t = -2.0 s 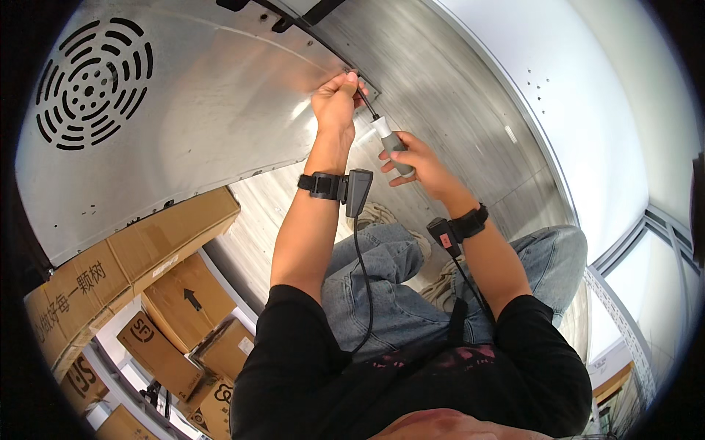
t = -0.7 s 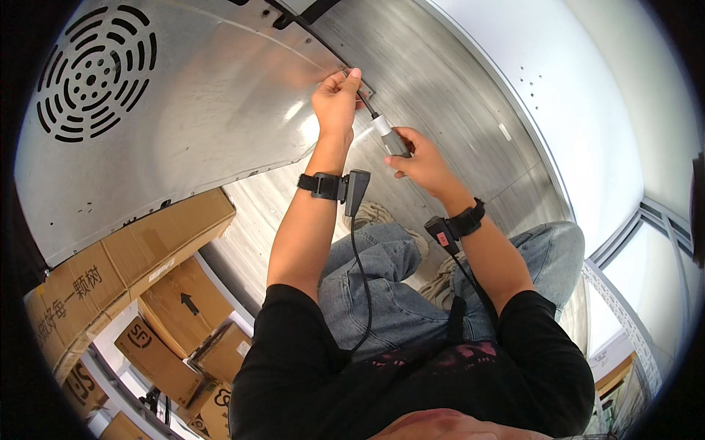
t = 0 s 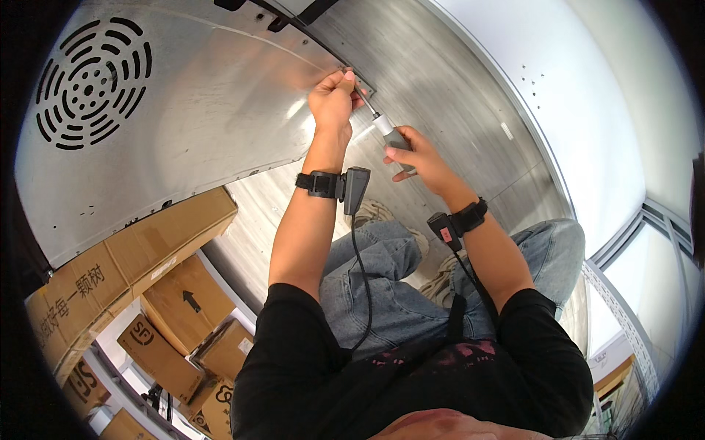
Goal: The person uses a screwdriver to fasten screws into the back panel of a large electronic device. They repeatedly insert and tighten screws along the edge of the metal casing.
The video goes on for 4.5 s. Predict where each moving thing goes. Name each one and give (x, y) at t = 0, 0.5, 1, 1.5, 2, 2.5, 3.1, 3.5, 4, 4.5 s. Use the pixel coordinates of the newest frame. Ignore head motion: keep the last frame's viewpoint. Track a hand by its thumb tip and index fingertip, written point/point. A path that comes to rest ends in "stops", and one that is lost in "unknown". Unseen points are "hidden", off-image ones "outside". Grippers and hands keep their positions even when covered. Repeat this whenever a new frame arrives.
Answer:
gray and white screwdriver: (384, 126) (381, 127) (389, 129) (429, 128) (505, 155) (505, 174) (471, 108) (397, 129) (389, 123) (389, 124)
small metal screw: hidden (343, 67) (347, 73) (401, 60) (508, 61) (513, 67) hidden hidden hidden hidden
left hand: (350, 72)/(354, 72) (338, 70)/(351, 68) (341, 75)/(353, 72) (398, 64)/(409, 66) (507, 62)/(503, 61) (510, 70)/(507, 64) (457, 55)/(465, 61) (365, 92)/(377, 89) (356, 88)/(365, 82) (356, 86)/(366, 81)
right hand: (388, 152)/(387, 136) (387, 162)/(391, 137) (393, 159)/(401, 138) (430, 155)/(436, 140) (491, 171)/(499, 166) (490, 185)/(498, 183) (463, 127)/(468, 122) (404, 148)/(405, 141) (399, 139)/(398, 138) (402, 138)/(398, 140)

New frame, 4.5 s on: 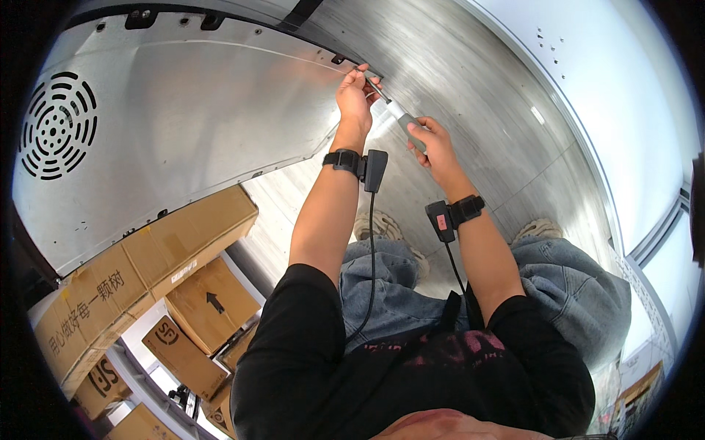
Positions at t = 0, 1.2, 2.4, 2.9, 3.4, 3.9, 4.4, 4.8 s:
right hand: (411, 124)/(409, 127) (417, 124)/(409, 122) (410, 128)/(412, 119) (407, 131)/(412, 114) (407, 132)/(412, 114) (406, 134)/(408, 120) (403, 135)/(413, 117) (402, 138)/(409, 114)

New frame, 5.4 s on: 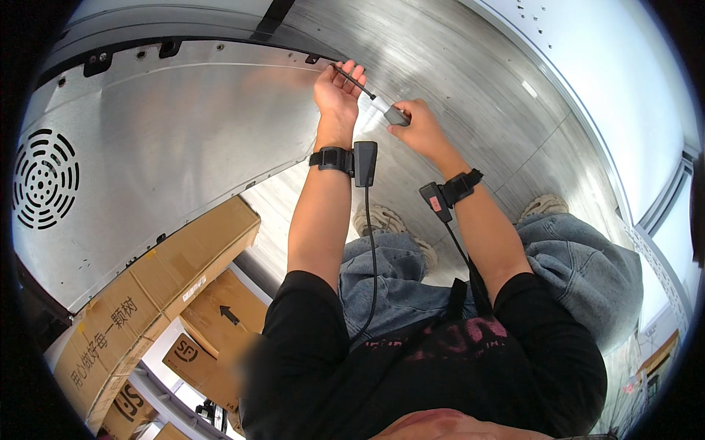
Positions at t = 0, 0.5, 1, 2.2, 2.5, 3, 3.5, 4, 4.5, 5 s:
gray and white screwdriver: (381, 104) (380, 106) (454, 103) (504, 130) (483, 109) (388, 107) (397, 104) stops
small metal screw: (332, 64) (334, 68) (424, 44) (521, 26) hidden hidden hidden hidden hidden hidden
left hand: (330, 68)/(341, 64) (331, 70)/(340, 65) (420, 41)/(427, 42) (518, 28)/(519, 20) (472, 20)/(473, 17) (356, 81)/(366, 75) (364, 73)/(372, 69) (362, 68)/(368, 64) (364, 67)/(369, 65) (372, 67)/(367, 67)
right hand: (389, 128)/(396, 106) (390, 126)/(396, 110) (459, 123)/(461, 112) (502, 150)/(505, 141) (482, 133)/(486, 121) (399, 125)/(400, 113) (413, 121)/(415, 117) (424, 116)/(421, 115) (427, 114)/(417, 121) (414, 122)/(421, 112)

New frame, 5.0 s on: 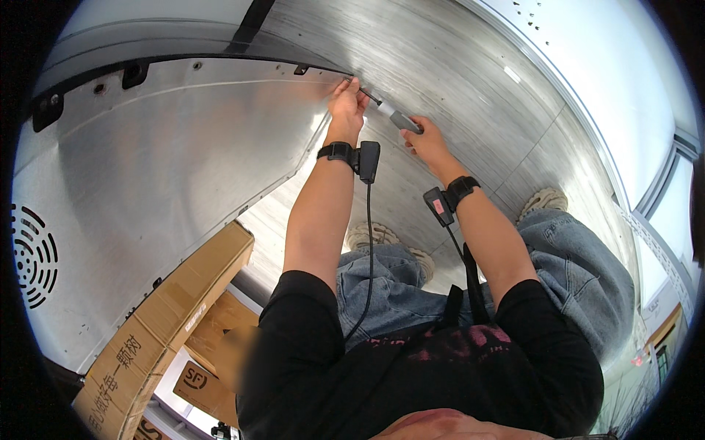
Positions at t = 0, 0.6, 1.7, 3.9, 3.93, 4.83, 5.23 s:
gray and white screwdriver: (387, 109) (386, 109) (386, 109) (443, 98) (449, 96) (499, 130) (475, 97)
small metal screw: hidden (353, 83) (352, 83) (411, 48) (419, 45) (502, 1) hidden
left hand: (356, 79)/(351, 79) (352, 79)/(354, 80) (355, 80)/(355, 81) (404, 44)/(410, 44) (413, 40)/(418, 40) (495, 5)/(495, 2) outside/(452, 7)
right hand: (403, 130)/(409, 120) (403, 129)/(406, 115) (404, 133)/(401, 115) (447, 123)/(447, 109) (454, 122)/(453, 108) (494, 157)/(495, 145) (476, 132)/(474, 115)

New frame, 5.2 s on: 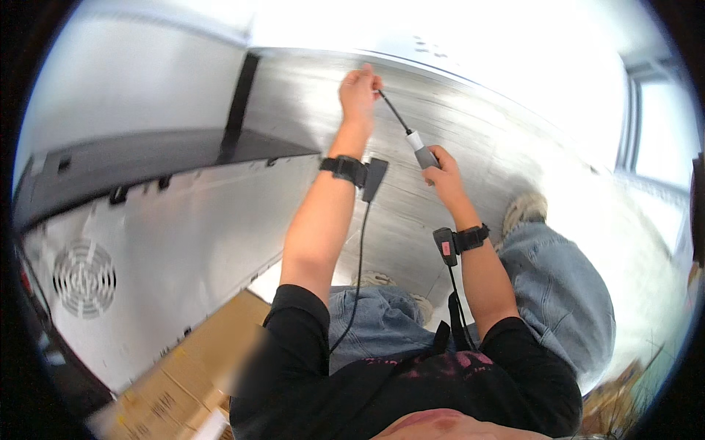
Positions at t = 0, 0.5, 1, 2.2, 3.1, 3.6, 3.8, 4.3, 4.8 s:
gray and white screwdriver: (415, 141) (286, 207) (209, 310) (170, 391) (161, 394) (162, 393) (162, 398) (170, 383) (172, 377)
left hand: (365, 66)/(372, 71) (171, 225)/(181, 209) (154, 328)/(155, 312) (124, 348)/(116, 323) (120, 345)/(115, 322) (121, 346)/(115, 324) (123, 346)/(115, 326) (125, 342)/(120, 323) (124, 344)/(122, 327)
right hand: (424, 170)/(421, 156) (320, 231)/(294, 214) (239, 323)/(215, 298) (193, 421)/(181, 400) (186, 421)/(170, 401) (196, 418)/(165, 398) (190, 431)/(171, 395) (198, 412)/(178, 375) (205, 408)/(186, 371)

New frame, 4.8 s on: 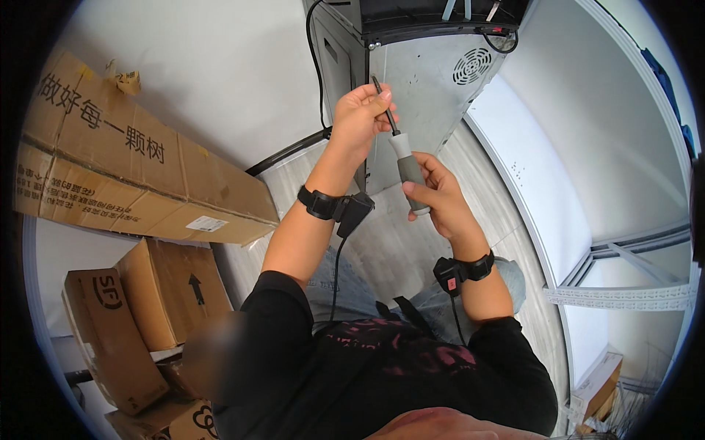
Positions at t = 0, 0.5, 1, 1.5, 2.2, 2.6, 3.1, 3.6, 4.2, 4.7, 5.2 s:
gray and white screwdriver: (401, 146) (400, 148) (400, 149) (400, 150) (393, 151) (403, 148) (407, 147) (402, 150) (410, 152) (423, 162) (500, 155)
small metal screw: (373, 76) (373, 75) (374, 76) (376, 76) (369, 75) (372, 75) (372, 74) (374, 77) (378, 83) (387, 93) (457, 103)
left hand: (387, 91)/(390, 87) (384, 86)/(390, 83) (385, 87)/(390, 85) (386, 86)/(390, 84) (369, 77)/(384, 81) (369, 79)/(385, 78) (369, 81)/(385, 77) (369, 80)/(385, 79) (375, 81)/(390, 80) (381, 93)/(395, 91) (454, 102)/(465, 104)
right hand: (407, 185)/(404, 157) (401, 188)/(400, 162) (398, 193)/(398, 167) (400, 195)/(398, 164) (394, 203)/(396, 170) (398, 194)/(409, 166) (402, 186)/(410, 159) (403, 181)/(414, 160) (412, 184)/(423, 164) (432, 190)/(434, 174) (517, 172)/(512, 162)

